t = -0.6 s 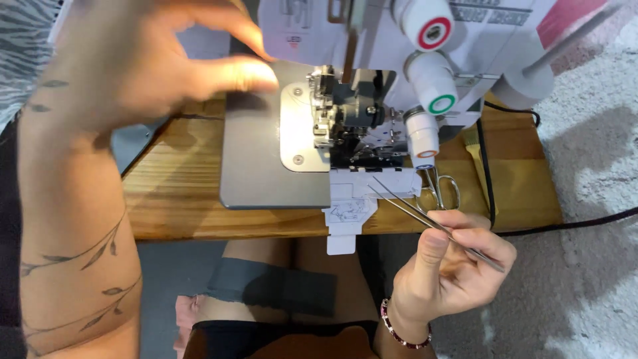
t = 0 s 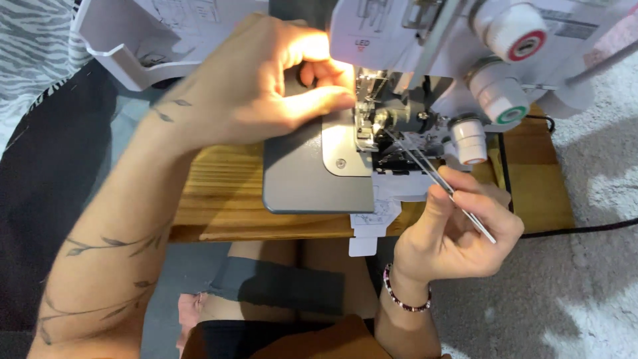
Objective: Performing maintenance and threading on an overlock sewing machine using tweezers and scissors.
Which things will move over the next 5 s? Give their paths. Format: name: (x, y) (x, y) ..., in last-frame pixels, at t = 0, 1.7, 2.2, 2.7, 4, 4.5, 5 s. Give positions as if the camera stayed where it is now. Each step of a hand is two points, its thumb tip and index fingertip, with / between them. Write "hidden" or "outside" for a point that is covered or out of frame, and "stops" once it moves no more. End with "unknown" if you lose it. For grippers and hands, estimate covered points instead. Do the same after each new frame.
metal tweezers: (445, 186) (420, 179) (421, 177) (427, 172) hidden hidden (420, 159)
right hand: (444, 186)/(463, 200) (406, 152)/(418, 164) (405, 150)/(421, 162) (410, 147)/(425, 162) unknown

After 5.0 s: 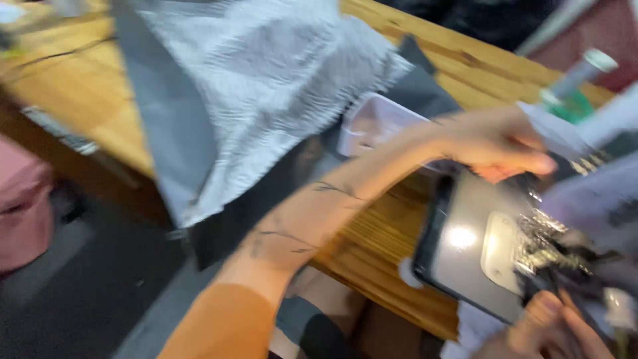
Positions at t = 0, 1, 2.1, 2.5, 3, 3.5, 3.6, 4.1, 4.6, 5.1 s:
metal tweezers: (560, 297) (579, 321) (582, 327) (583, 323) (565, 312) (550, 298) (549, 298) (562, 310) (573, 321) (580, 335)
left hand: (550, 167)/(505, 166) (505, 158)/(505, 151) (498, 212)/(522, 208) (511, 239)/(547, 201) (504, 251)/(530, 198) (506, 257)/(506, 225) (502, 255)/(537, 206) (502, 253)/(541, 215) (509, 256)/(539, 203) (492, 208)/(472, 198)
right hand: (554, 294)/(571, 315) (576, 306)/(586, 330) (579, 314)/(589, 338) (583, 314)/(594, 343) (563, 303)/(573, 328) (548, 284)/(548, 301) (547, 282)/(548, 299) (556, 297)/(569, 315) (562, 314)/(588, 340) (572, 325)/(593, 353)

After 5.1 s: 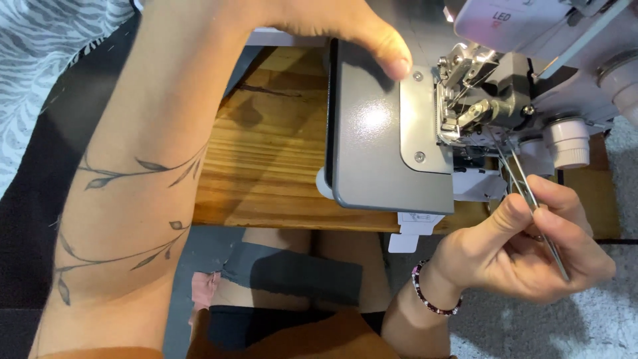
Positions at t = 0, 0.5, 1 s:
metal tweezers: (532, 207) (547, 222) (550, 245)
left hand: (408, 74)/(384, 68) (387, 111)/outside (408, 51)/outside
right hand: (524, 202)/(546, 221) (547, 223)/(565, 242) (550, 251)/(568, 266)

